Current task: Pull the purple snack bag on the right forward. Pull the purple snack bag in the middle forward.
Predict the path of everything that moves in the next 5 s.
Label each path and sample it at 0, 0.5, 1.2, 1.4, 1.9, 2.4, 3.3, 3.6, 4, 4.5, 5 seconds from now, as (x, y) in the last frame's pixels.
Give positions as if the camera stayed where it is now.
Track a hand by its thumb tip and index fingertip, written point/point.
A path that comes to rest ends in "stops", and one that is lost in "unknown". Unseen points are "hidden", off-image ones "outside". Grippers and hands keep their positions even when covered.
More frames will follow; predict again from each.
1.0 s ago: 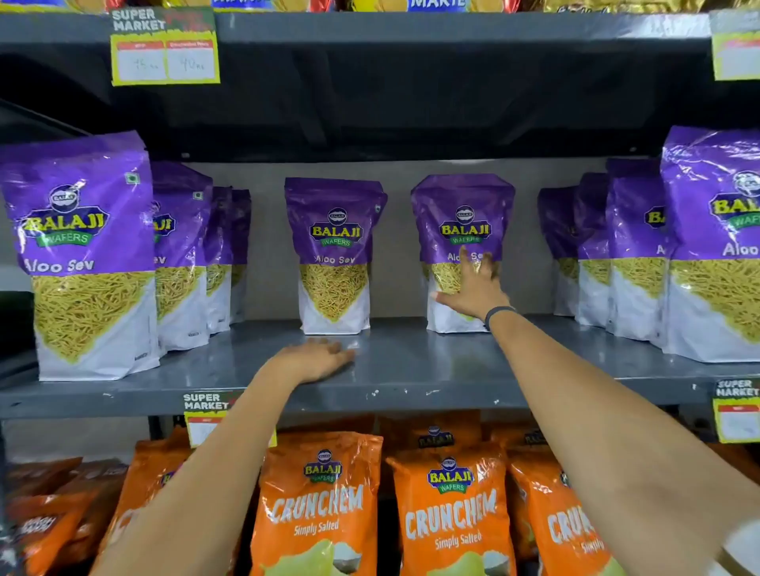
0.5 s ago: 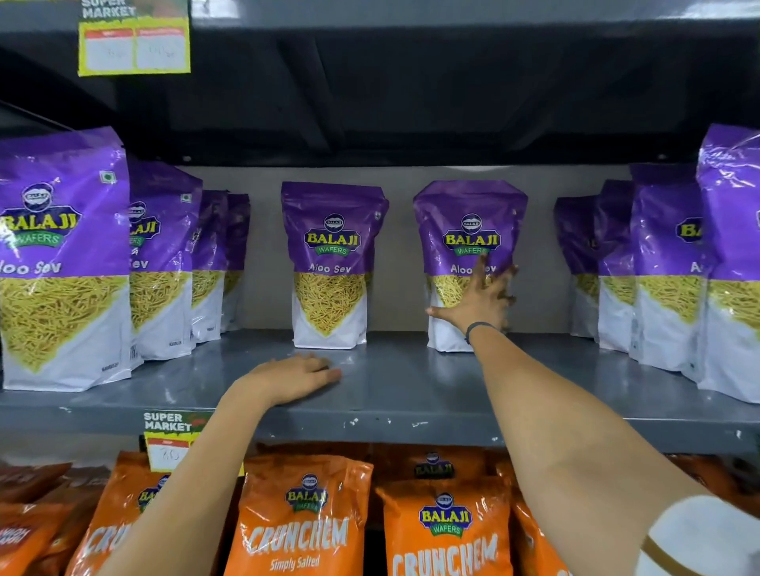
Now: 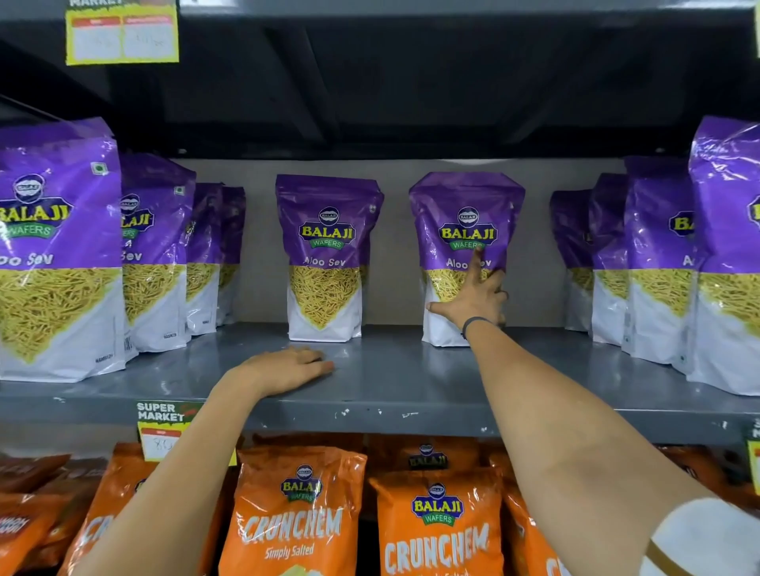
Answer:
purple Aloo Sev snack bag: (465, 257) (470, 257) (484, 255) (491, 254) (496, 254) (498, 256) stops
left hand: (334, 361)/(326, 351) (333, 362)/(326, 357) (334, 360)/(326, 357) (334, 361)/(326, 356) (334, 361)/(327, 356) (333, 361)/(326, 358) (334, 361)/(328, 357) (333, 360)/(328, 360) (308, 345)/(305, 341) (237, 354)/(238, 358) (240, 356)/(244, 353)
right hand: (428, 308)/(481, 250) (432, 315)/(490, 247) (439, 322)/(506, 251) (442, 323)/(512, 253) (447, 327)/(522, 266) (451, 344)/(522, 278) (459, 343)/(526, 289) (458, 342)/(524, 292) (407, 308)/(454, 264) (284, 273)/(317, 237) (286, 306)/(332, 247)

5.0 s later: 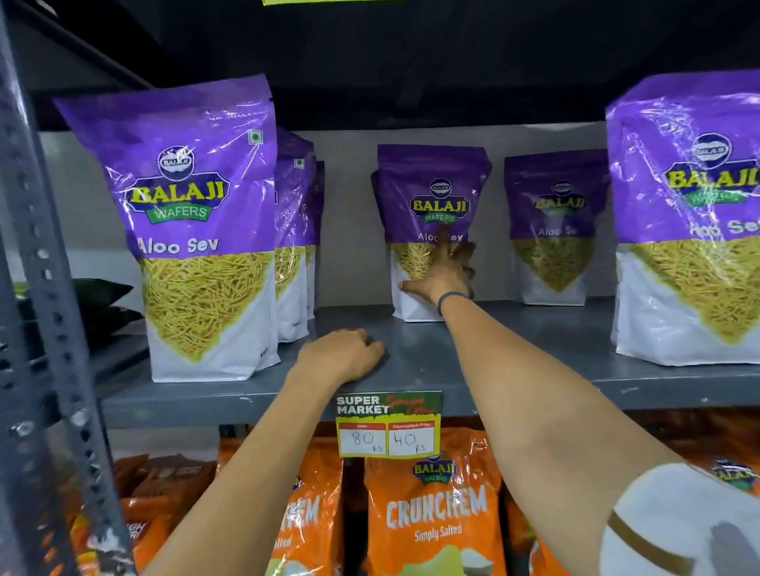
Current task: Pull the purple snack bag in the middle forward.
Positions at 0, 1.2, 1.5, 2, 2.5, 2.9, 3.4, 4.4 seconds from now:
purple Aloo Sev snack bag: (432, 232) (450, 230) (458, 229) (473, 228) (493, 226) (498, 225) (492, 227) (479, 228)
right hand: (399, 286)/(446, 222) (412, 295)/(467, 222) (417, 299)/(474, 227) (429, 311)/(491, 238) (441, 318)/(513, 233) (440, 320)/(521, 227) (445, 334)/(489, 253) (441, 323)/(472, 266)

